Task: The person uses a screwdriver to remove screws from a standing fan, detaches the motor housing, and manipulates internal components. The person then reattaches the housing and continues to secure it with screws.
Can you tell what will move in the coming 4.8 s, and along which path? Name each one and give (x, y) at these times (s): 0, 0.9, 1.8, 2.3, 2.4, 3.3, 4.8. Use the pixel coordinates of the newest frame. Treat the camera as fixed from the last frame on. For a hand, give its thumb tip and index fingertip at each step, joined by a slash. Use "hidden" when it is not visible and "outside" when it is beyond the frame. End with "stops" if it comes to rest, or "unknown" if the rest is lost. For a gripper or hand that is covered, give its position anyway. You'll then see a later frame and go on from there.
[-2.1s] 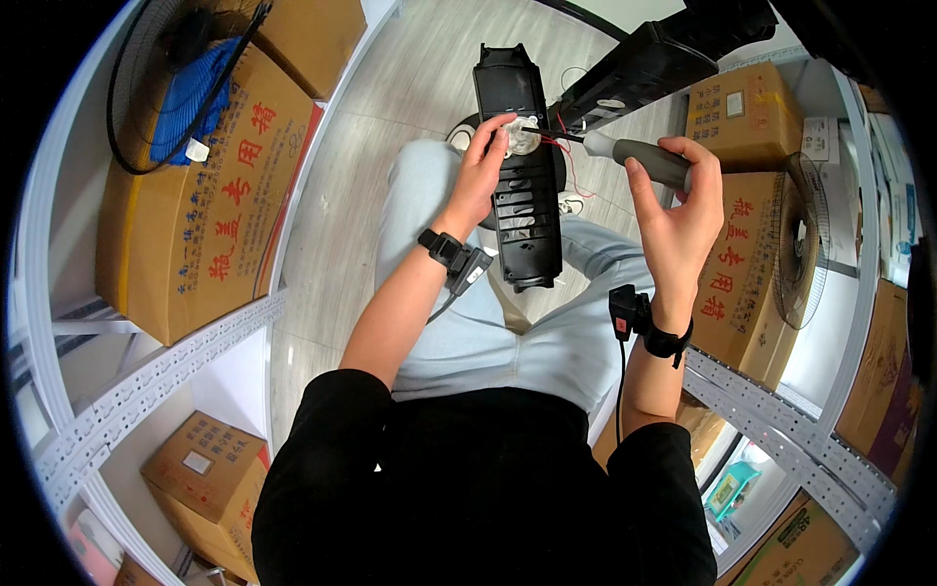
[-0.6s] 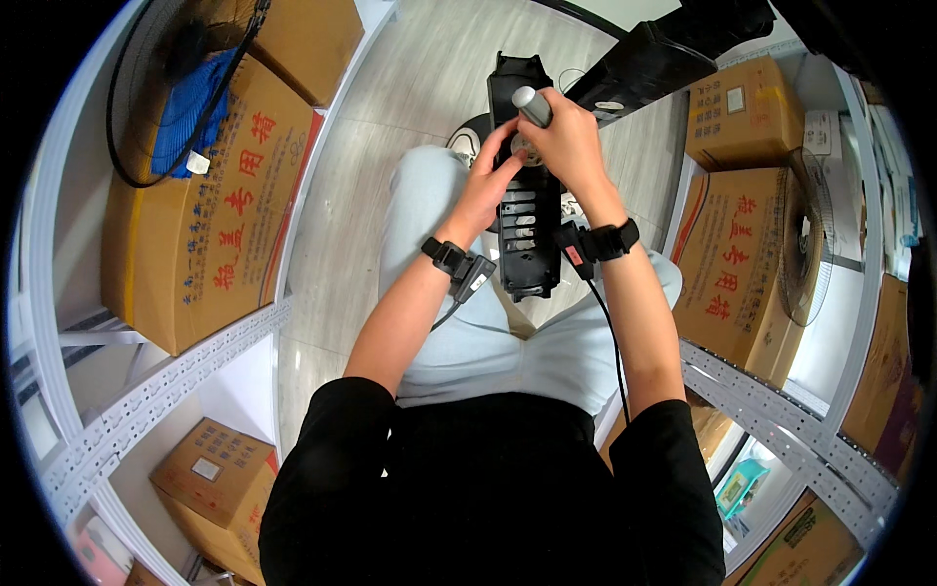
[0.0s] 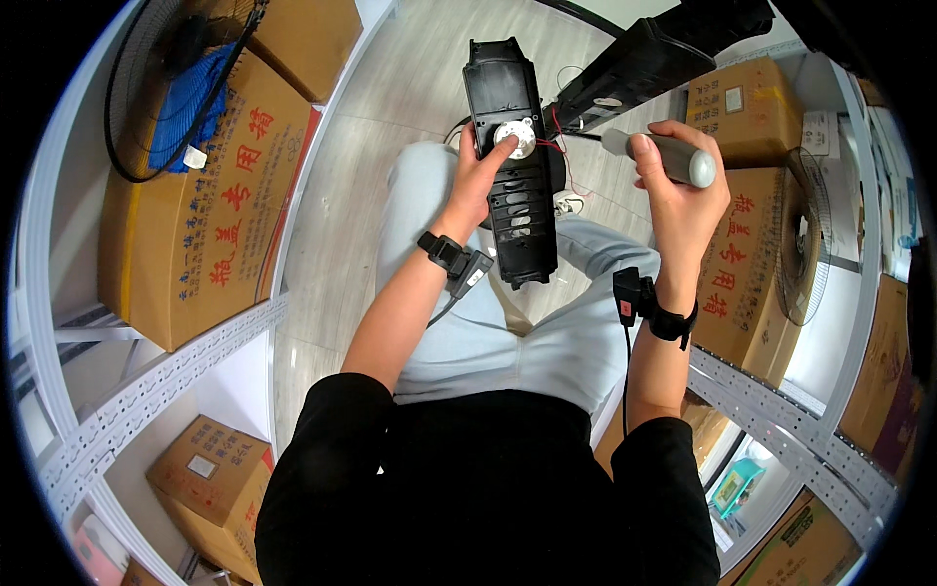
grey-handled screwdriver: (644, 149) (600, 149) (605, 153) (604, 152) (603, 151) (595, 144) (594, 133)
right hand: (628, 136)/(652, 131) (593, 148)/(613, 137) (600, 147)/(622, 143) (600, 151)/(621, 145) (597, 151)/(618, 145) (615, 152)/(635, 143) (603, 147)/(623, 111)

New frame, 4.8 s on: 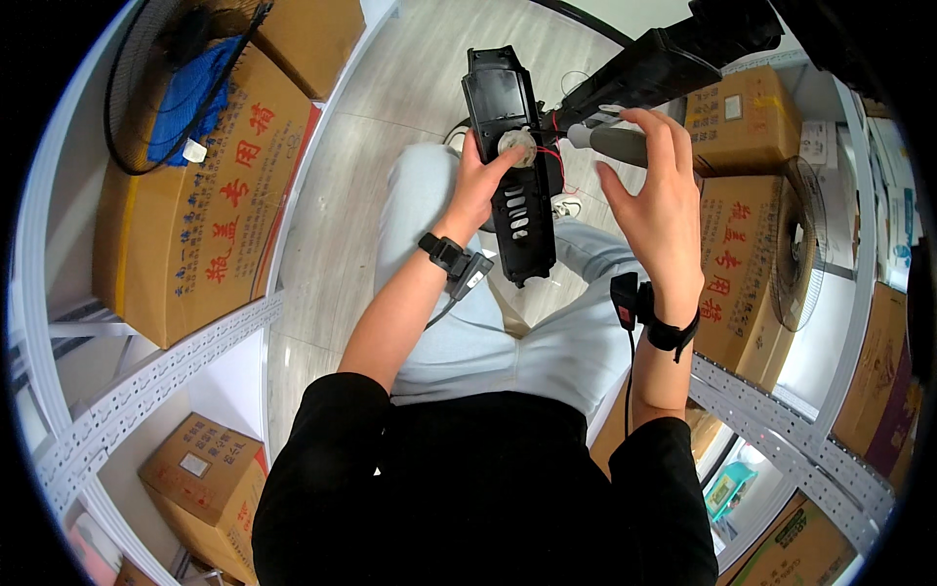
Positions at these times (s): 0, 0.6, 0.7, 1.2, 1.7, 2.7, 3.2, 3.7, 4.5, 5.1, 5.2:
grey-handled screwdriver: (600, 139) (599, 137) (601, 138) (605, 143) (621, 150) (625, 170) (543, 156) (557, 125) (605, 171) (534, 160) (545, 160)
black slotted housing panel: (511, 170) (513, 171) (511, 170) (515, 170) (516, 173) (520, 172) (524, 181) (525, 183) (522, 174) (329, 247) (278, 253)
round white timer with red wires: (517, 148) (517, 147) (516, 148) (518, 148) (517, 145) (525, 147) (528, 150) (531, 154) (582, 149) (529, 156) (532, 169)
left hand: (522, 149)/(503, 126) (520, 149)/(504, 126) (520, 149)/(504, 126) (521, 149)/(504, 127) (521, 147)/(478, 103) (512, 140)/(525, 141) (516, 151)/(526, 145) (512, 143)/(531, 137) (493, 131)/(493, 104) (284, 166)/(245, 136) (237, 181)/(217, 157)
right hand: (609, 153)/(630, 118) (608, 154)/(629, 116) (609, 156)/(631, 119) (616, 150)/(636, 131) (637, 160)/(662, 150) (600, 170)/(613, 148) (529, 159)/(531, 137) (541, 126)/(546, 109) (572, 162)/(585, 136) (521, 167)/(531, 136) (532, 166)/(539, 135)

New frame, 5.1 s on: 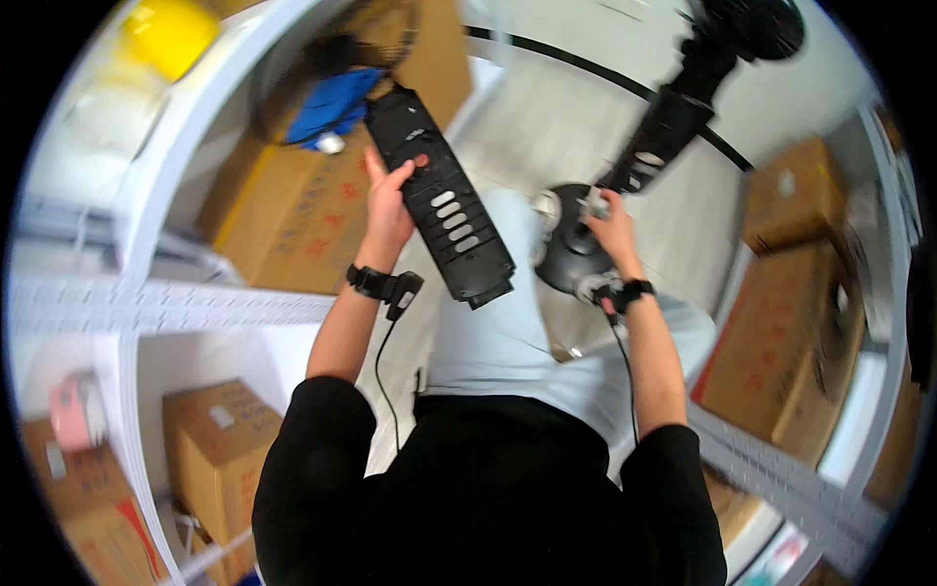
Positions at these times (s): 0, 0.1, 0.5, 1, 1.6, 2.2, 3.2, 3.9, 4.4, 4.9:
grey-handled screwdriver: (600, 214) (609, 215) (657, 214) (679, 229) (682, 188) (655, 150) (664, 130) (691, 149) (721, 226) (718, 214)
black slotted housing panel: (438, 195) (405, 193) (310, 198) (262, 202) (283, 200) stops
round white timer with red wires: (591, 202) (594, 214) (596, 200) (600, 181) hidden hidden hidden hidden hidden hidden
black standing fan: (666, 129) (666, 129) (666, 129) (666, 129) (666, 129) (677, 109) (662, 113) (686, 130) (709, 197) (691, 188)
left hand: (412, 165)/(387, 139) (375, 167)/(362, 149) (290, 209)/(286, 193) (256, 203)/(259, 197) (308, 149)/(295, 137) (678, 109)/(674, 84) (680, 92)/(653, 80) (707, 133)/(708, 84) (749, 214)/(744, 157) (741, 192)/(728, 121)
right hand: (589, 218)/(599, 194) (598, 218)/(606, 193) (644, 209)/(647, 198) (681, 200)/(685, 193) (664, 170)/(694, 166) (631, 139)/(700, 135) (645, 127)/(688, 95) (674, 138)/(704, 122) (702, 204)/(720, 194) (699, 195)/(713, 177)

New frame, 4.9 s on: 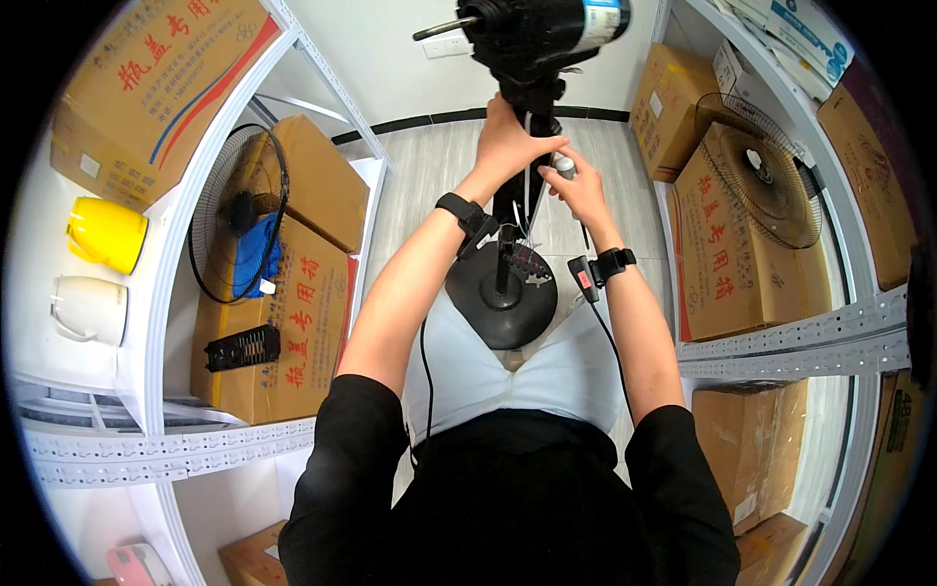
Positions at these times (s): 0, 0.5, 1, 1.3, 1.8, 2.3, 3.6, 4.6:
grey-handled screwdriver: (568, 174) (502, 150) (519, 140) (507, 147) (590, 182) (591, 209) (552, 229) (530, 240)
black standing fan: (527, 170) (468, 163) (488, 149) (477, 157) (500, 149) (496, 140) stops
left hand: (563, 143)/(522, 97) (485, 123)/(447, 108) (491, 114)/(460, 95) (484, 121)/(451, 100) (502, 119)/(471, 92) (486, 180)/(465, 176) (517, 197)/(518, 197) (514, 205)/(505, 202)
right hand: (540, 170)/(548, 148) (480, 155)/(489, 133) (494, 141)/(499, 118) (488, 147)/(496, 123) (587, 143)/(587, 147) (632, 206)/(614, 210) (581, 241)/(572, 242) (548, 252)/(540, 255)

